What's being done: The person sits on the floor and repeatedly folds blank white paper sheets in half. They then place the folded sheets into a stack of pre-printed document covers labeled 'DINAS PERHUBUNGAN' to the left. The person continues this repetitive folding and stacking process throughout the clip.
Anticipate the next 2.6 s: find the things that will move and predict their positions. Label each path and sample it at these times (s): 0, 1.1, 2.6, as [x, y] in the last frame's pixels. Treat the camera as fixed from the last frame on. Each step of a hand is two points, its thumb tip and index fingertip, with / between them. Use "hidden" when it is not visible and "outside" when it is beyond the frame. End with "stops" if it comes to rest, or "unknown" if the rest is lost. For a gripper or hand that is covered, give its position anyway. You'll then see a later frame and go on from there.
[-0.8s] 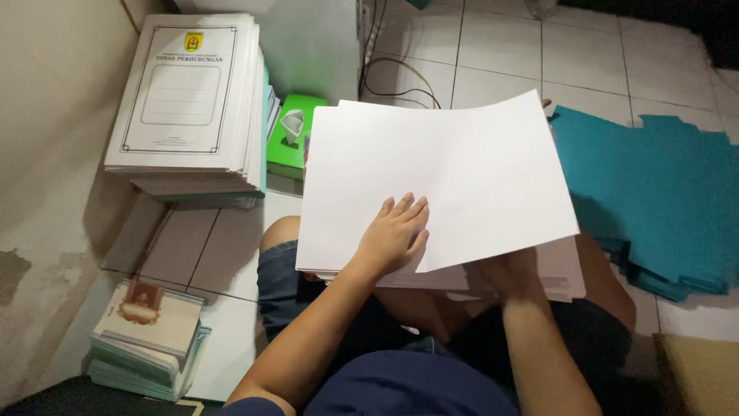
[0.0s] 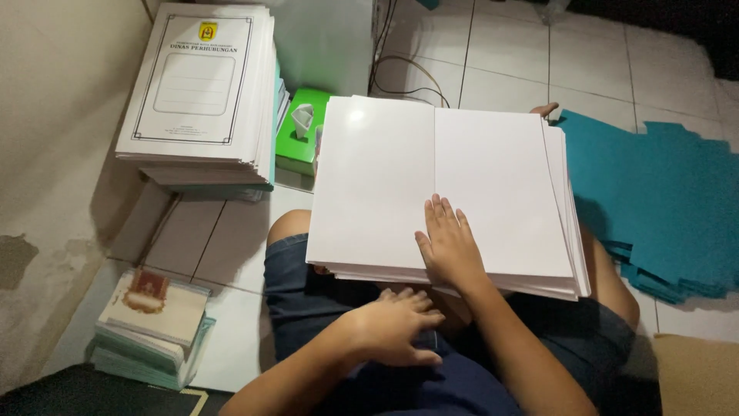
left hand: [431, 350]/[433, 294] [401, 166]/[404, 143] [395, 163]/[399, 142]
right hand: [415, 233]/[426, 205] [410, 130]/[417, 111] [406, 131]/[420, 114]

